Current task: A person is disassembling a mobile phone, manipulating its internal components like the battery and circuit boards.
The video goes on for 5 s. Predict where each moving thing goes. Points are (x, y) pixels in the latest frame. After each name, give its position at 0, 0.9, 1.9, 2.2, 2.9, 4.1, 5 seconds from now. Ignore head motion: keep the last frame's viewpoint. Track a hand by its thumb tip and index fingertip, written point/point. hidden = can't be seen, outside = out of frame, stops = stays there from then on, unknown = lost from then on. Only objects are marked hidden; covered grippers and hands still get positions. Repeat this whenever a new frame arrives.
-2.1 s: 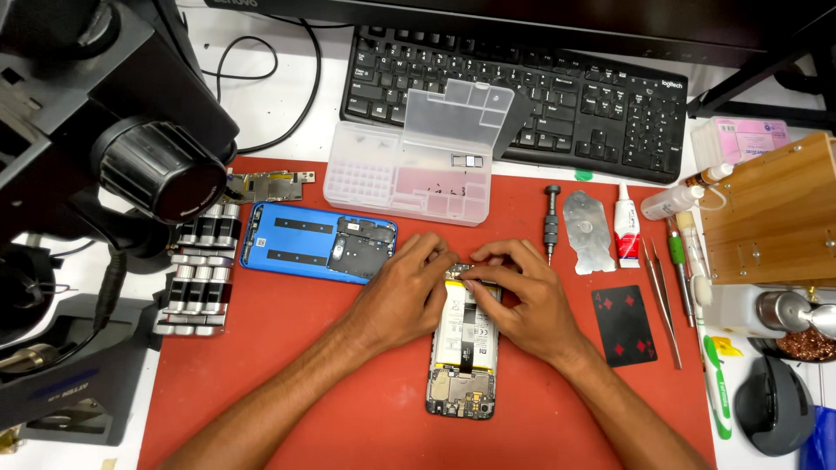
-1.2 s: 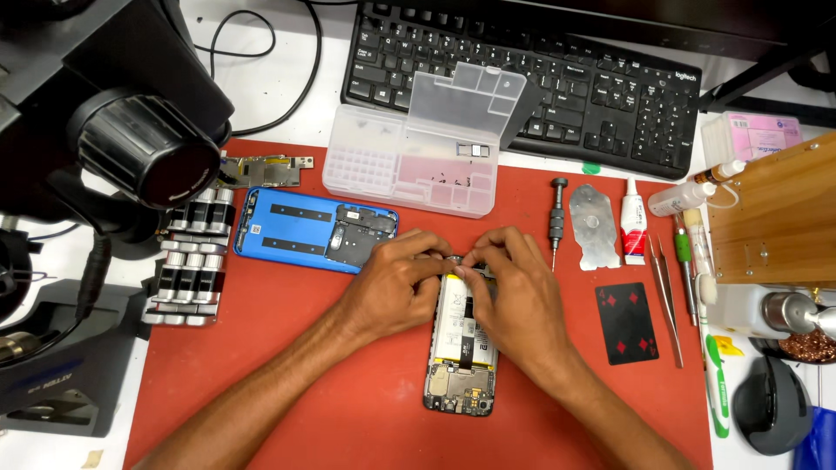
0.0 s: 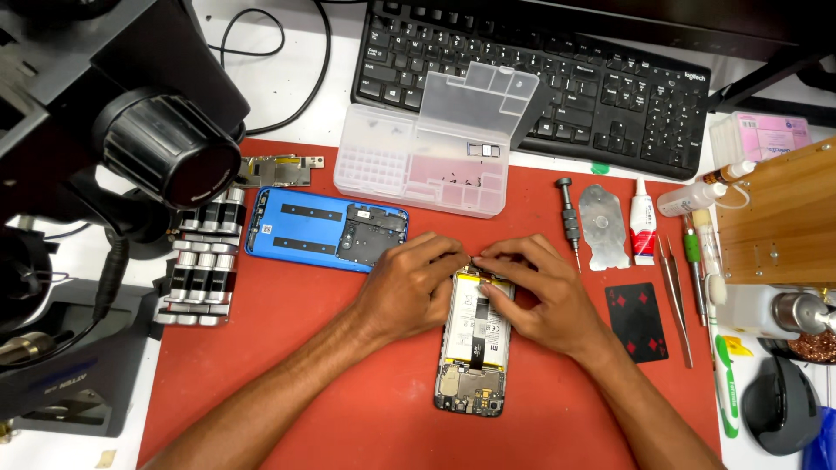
left hand: (440, 266)/(468, 267) (442, 268)/(468, 270) (445, 268)/(463, 261) (445, 270)/(463, 262) (445, 270)/(465, 261) (455, 270)/(468, 260) (468, 255)/(478, 253)
right hand: (479, 285)/(475, 265) (478, 290)/(474, 288) (499, 266)/(494, 262) (499, 264)/(495, 263) (494, 265)/(488, 259) (497, 254)/(497, 255) (507, 255)/(512, 247)

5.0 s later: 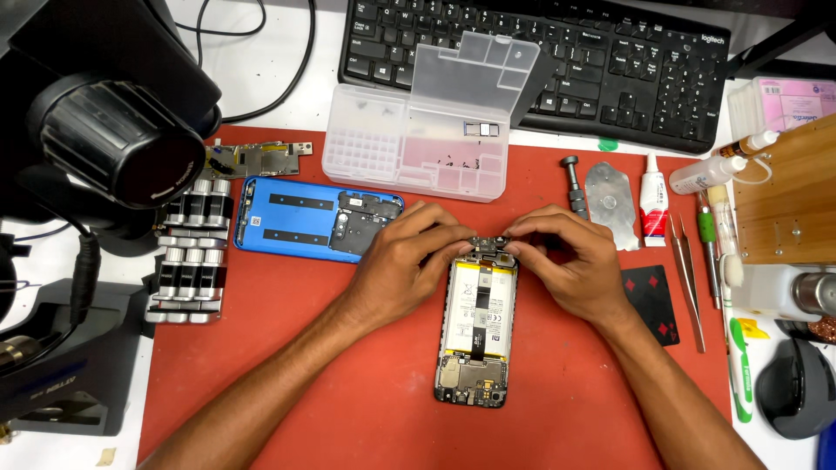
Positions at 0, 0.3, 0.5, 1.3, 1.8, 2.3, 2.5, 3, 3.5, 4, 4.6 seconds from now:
small dark circuit board: (487, 245) (486, 245) (486, 245) (483, 244) (483, 245) (482, 238) (477, 235) (380, 235) (371, 218) (376, 222) (361, 223)
left hand: (465, 241)/(476, 239) (465, 244)/(474, 242) (466, 242)/(476, 237) (463, 242)/(473, 230) (467, 244)/(474, 233) (467, 242)/(474, 228) (459, 240)/(469, 225) (356, 245)/(367, 225) (345, 230)/(350, 215) (352, 235)/(357, 218) (456, 270)/(452, 274)
right hand: (507, 240)/(512, 231) (506, 240)/(510, 235) (506, 241)/(511, 236) (499, 253)/(499, 238) (499, 249)/(499, 238) (497, 245)/(498, 233) (493, 243)/(492, 231) (400, 250)/(391, 234) (386, 232)/(382, 218) (406, 232)/(402, 217) (493, 274)/(487, 268)

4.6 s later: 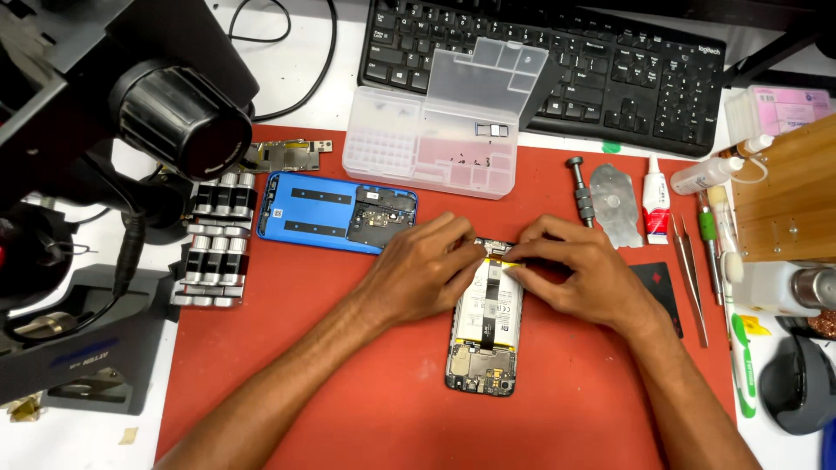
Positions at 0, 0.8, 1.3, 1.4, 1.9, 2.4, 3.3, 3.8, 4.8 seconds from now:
opened phone chassis: (487, 317) (491, 316) (492, 317) (489, 316) (488, 308) (505, 286) (509, 273) (497, 280) (494, 285)
white phone battery: (489, 303) (489, 303) (489, 303) (492, 301) (488, 299) (506, 285) (505, 283) (500, 289) (495, 295)
black flex ribbon cable: (491, 305) (491, 305) (491, 305) (496, 303) (495, 303) (513, 284) (504, 276) (502, 283) (497, 286)
left hand: (477, 259)/(472, 263) (487, 284)/(497, 248) (482, 272)/(496, 250) (480, 258)/(498, 234) (464, 262)/(497, 225) (475, 310)/(509, 231) (531, 338)/(474, 307) (482, 260)/(474, 242) (475, 256)/(486, 222)
right hand: (511, 264)/(506, 258) (511, 282)/(516, 238) (496, 308)/(525, 237) (456, 343)/(525, 244) (466, 359)/(522, 262) (537, 331)/(518, 243) (564, 253)/(562, 205) (536, 248)/(531, 233) (521, 252)/(518, 245)

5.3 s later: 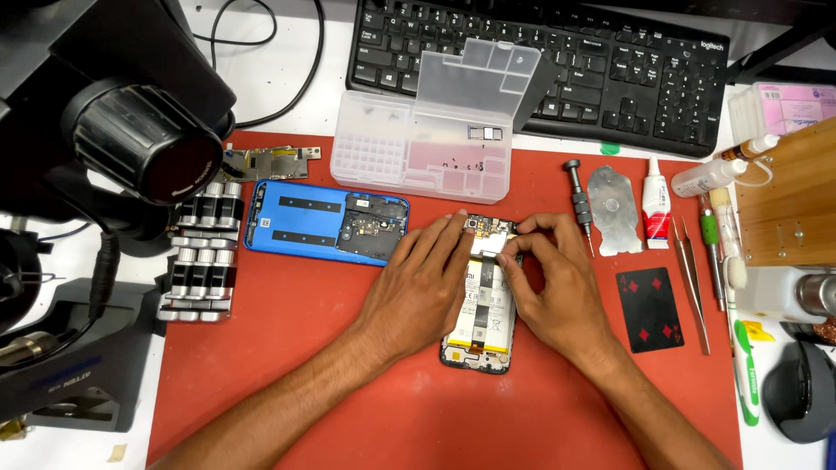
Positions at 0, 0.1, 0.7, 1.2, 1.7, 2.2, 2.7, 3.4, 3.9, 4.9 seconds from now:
black flex ribbon cable: (483, 298) (483, 298) (483, 298) (483, 298) (484, 298) (483, 298) (484, 298) (479, 299) (490, 318) (474, 366)
right hand: (502, 256)/(509, 254) (503, 254)/(510, 256) (513, 262)/(516, 239) (520, 263)/(514, 216) (500, 265)/(495, 251) (499, 262)/(497, 257) (501, 265)/(499, 254) (491, 284)/(501, 261) (500, 310)/(524, 288) (427, 456)/(426, 456)

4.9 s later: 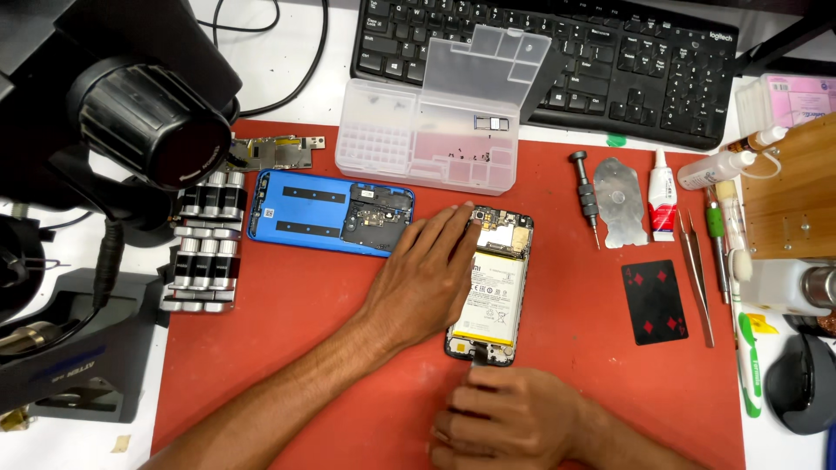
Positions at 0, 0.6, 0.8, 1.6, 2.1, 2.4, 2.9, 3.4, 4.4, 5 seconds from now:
opened phone chassis: (489, 286) (490, 286) (489, 285) (495, 282) (496, 288) (493, 289) (495, 287) stops
white phone battery: (489, 296) (489, 296) (489, 296) (489, 296) (489, 296) (489, 296) (489, 296) (489, 296) (512, 296) (508, 292)
black flex ribbon cable: (479, 358) (494, 291) (494, 291) (494, 291) (494, 291) (494, 291) (494, 291) (494, 291) (509, 289) (506, 287)
flat metal pry tool: (620, 202) (620, 202) (620, 202) (620, 202) (620, 202) (620, 203) (620, 205) (626, 203) (575, 246) (564, 250)
gray precision screwdriver: (587, 196) (587, 196) (587, 196) (587, 196) (598, 200) (618, 173) (612, 173) (525, 160) stops
left hand: (465, 263)/(477, 222) (478, 273)/(489, 247) (473, 275)/(484, 250) (525, 340)/(487, 246) (526, 333)/(497, 228) (479, 385)/(510, 231) (492, 382)/(516, 233) (486, 393)/(514, 235) (505, 338)/(523, 232) (512, 330)/(500, 233)
right hand: (435, 446)/(433, 446) (600, 234)/(590, 215) (556, 227)/(558, 210) (548, 254)/(529, 209) (579, 218)/(577, 200) (621, 202)/(644, 182) (600, 223)/(624, 202) (601, 233)/(646, 201) (565, 255)/(574, 246) (554, 253)/(559, 244)

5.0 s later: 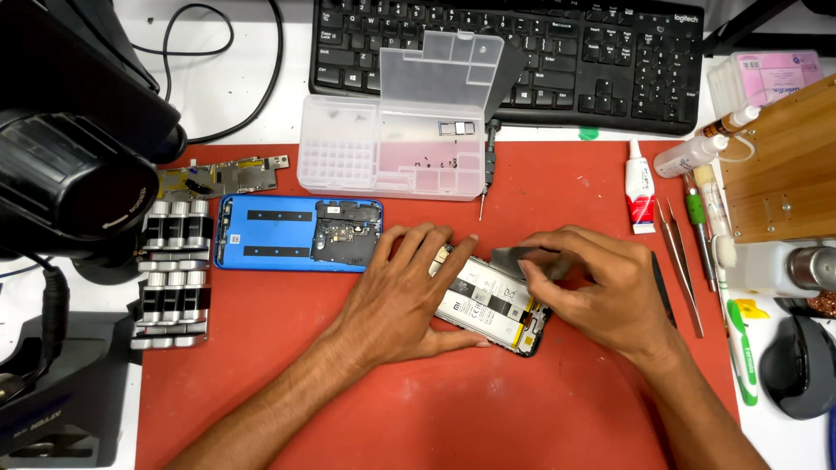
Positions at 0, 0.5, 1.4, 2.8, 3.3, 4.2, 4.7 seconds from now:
white phone battery: (485, 300) (485, 302) (485, 302) (485, 302) (483, 299) (490, 299) (502, 301)
black flex ribbon cable: (481, 296) (481, 297) (481, 297) (481, 297) (480, 296) (486, 297) (504, 302)
flat metal pry tool: (525, 260) (524, 277) (534, 236) (568, 191) stops
left hand: (491, 340)/(470, 241) (491, 342)/(470, 241) (488, 345)/(465, 262) (482, 340)/(464, 261) (480, 352)/(464, 263) (474, 339)/(474, 242) (474, 337)/(476, 246)
right hand: (525, 258)/(529, 248) (518, 273)/(514, 271) (518, 246)/(536, 198) (569, 204)/(582, 202) (476, 350)/(470, 261) (487, 342)/(486, 264) (495, 346)/(502, 268)

